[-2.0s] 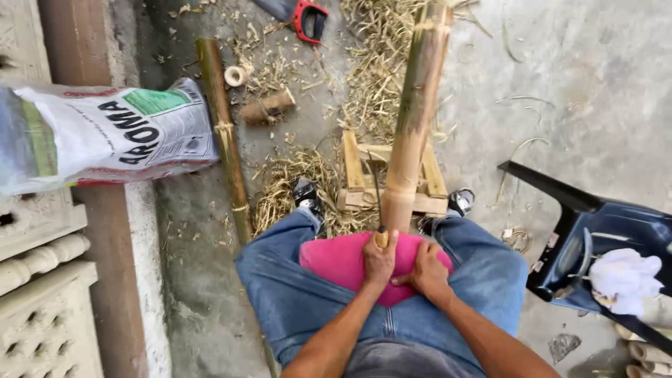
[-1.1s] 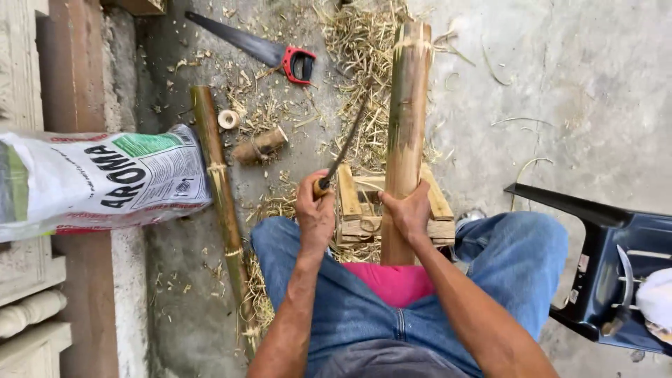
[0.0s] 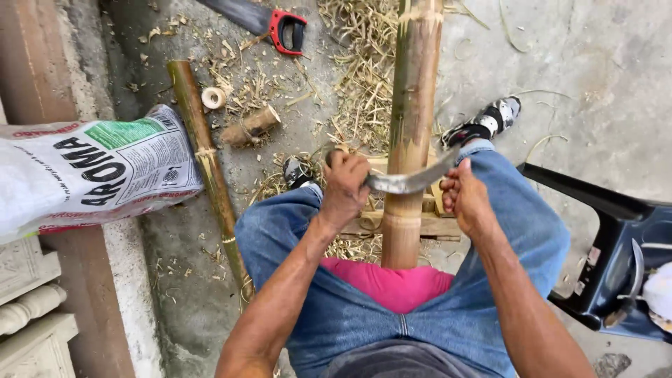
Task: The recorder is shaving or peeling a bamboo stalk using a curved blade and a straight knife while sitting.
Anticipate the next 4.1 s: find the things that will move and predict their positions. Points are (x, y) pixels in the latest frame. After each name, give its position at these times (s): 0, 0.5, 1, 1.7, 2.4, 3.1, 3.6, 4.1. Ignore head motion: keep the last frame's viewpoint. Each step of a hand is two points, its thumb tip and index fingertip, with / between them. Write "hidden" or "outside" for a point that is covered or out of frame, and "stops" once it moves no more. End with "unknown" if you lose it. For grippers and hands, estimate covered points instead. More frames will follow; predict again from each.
curved blade with wooden handle: (395, 184) (396, 159) (398, 69) (398, 182) (401, 84) (398, 153) (402, 78) (412, 28)
left hand: (366, 182)/(371, 168) (374, 138)/(371, 138) (374, 43)/(369, 53) (373, 154)/(365, 162) (378, 55)/(368, 64) (379, 125)/(371, 133) (383, 47)/(373, 58) unknown
right hand: (466, 159)/(448, 178) (446, 145)/(442, 160) (450, 43)/(447, 63) (446, 166)/(439, 180) (457, 57)/(444, 71) (463, 119)/(448, 136) (470, 52)/(454, 67) (465, 11)/(459, 27)

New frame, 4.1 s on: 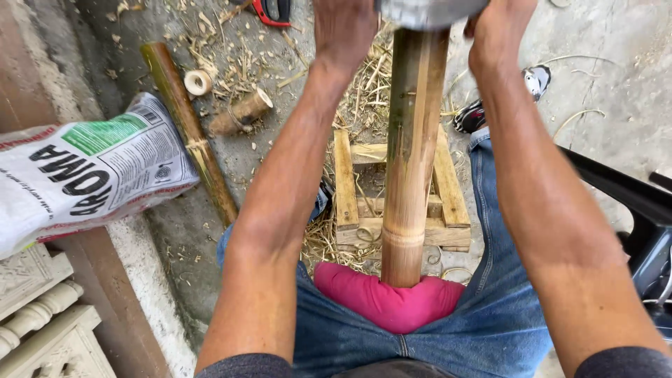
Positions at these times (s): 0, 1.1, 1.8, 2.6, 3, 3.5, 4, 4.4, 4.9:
curved blade with wooden handle: (420, 12) (412, 40) (404, 190) outside (406, 209) (413, 135) outside (407, 200) (418, 62)
right hand: outside/(485, 7) outside/(488, 20) (480, 161)/(461, 175) (498, 8)/(474, 37) (477, 180)/(459, 193) (492, 111)/(470, 128) outside/(483, 8) (477, 175)/(458, 190) (510, 36)/(487, 55)

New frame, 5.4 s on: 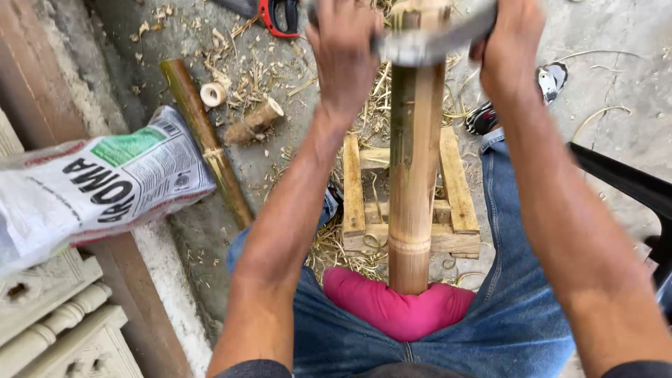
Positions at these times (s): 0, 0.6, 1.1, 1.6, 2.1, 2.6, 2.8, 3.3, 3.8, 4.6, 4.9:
curved blade with wooden handle: (410, 48) (394, 153) (395, 187) (395, 221) (402, 156) (403, 11) (403, 72) (401, 208) (400, 35) outside (407, 25)
left hand: (373, 60)/(371, 60) (363, 126)/(353, 140) outside/(363, 13) (361, 195)/(352, 207) (367, 127)/(358, 140) (357, 13)/(365, 19) (363, 8)/(363, 16) (365, 184)/(355, 193) (366, 7)/(357, 24) outside (363, 1)/(359, 19)
right hand: (505, 4)/(488, 31) (478, 102)/(459, 121) outside (466, 184)/(457, 201) (478, 112)/(463, 131) outside outside (474, 176)/(461, 190) outside outside outside

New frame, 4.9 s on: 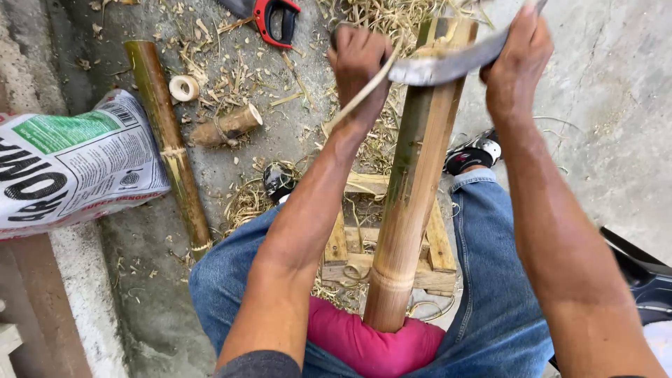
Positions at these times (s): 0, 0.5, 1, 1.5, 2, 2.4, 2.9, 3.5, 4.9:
curved blade with wooden handle: (433, 71) (428, 84) (432, 89) (429, 79) (431, 76) (439, 20) outside (377, 85) (402, 257)
left hand: (396, 40)/(387, 55) (388, 55)/(380, 71) (390, 63)/(382, 82) (398, 45)/(386, 60) (401, 35)/(388, 54) outside outside (403, 123)/(411, 133) (381, 222)/(369, 234)
right hand: (528, 11)/(508, 43) (528, 23)/(507, 54) (530, 13)/(512, 45) (533, 26)/(507, 46) (535, 32)/(508, 58) outside/(518, 10) outside (386, 221)/(424, 194) (474, 236)/(458, 253)

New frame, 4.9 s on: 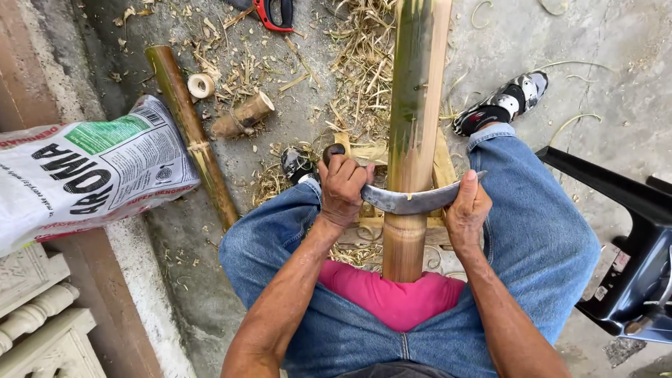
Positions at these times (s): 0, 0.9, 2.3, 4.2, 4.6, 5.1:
curved blade with wooden handle: (400, 203) (410, 50) (406, 79) (413, 7) (402, 205) (410, 78)
left hand: (373, 167)/(362, 179) (378, 10)/(364, 27) (376, 39)/(363, 54) unknown
right hand: (472, 176)/(459, 197) outside/(485, 34) (496, 31)/(477, 63) outside (474, 175)/(456, 195) (504, 33)/(482, 63)

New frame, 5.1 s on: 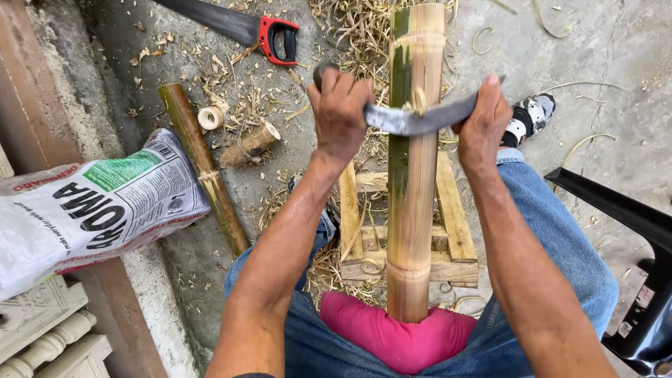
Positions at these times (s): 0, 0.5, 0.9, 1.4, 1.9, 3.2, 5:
curved blade with wooden handle: (404, 122) (408, 69) (402, 249) (406, 144) hidden (407, 8) (404, 31)
left hand: (375, 84)/(366, 99) (371, 43)/(369, 52) (381, 218)/(371, 229) (381, 105)/(370, 118) unknown
right hand: (498, 77)/(478, 104) (503, 11)/(476, 51) (477, 218)/(460, 237) (491, 107)/(472, 132) outside/(478, 27) outside/(478, 0) outside/(477, 23)

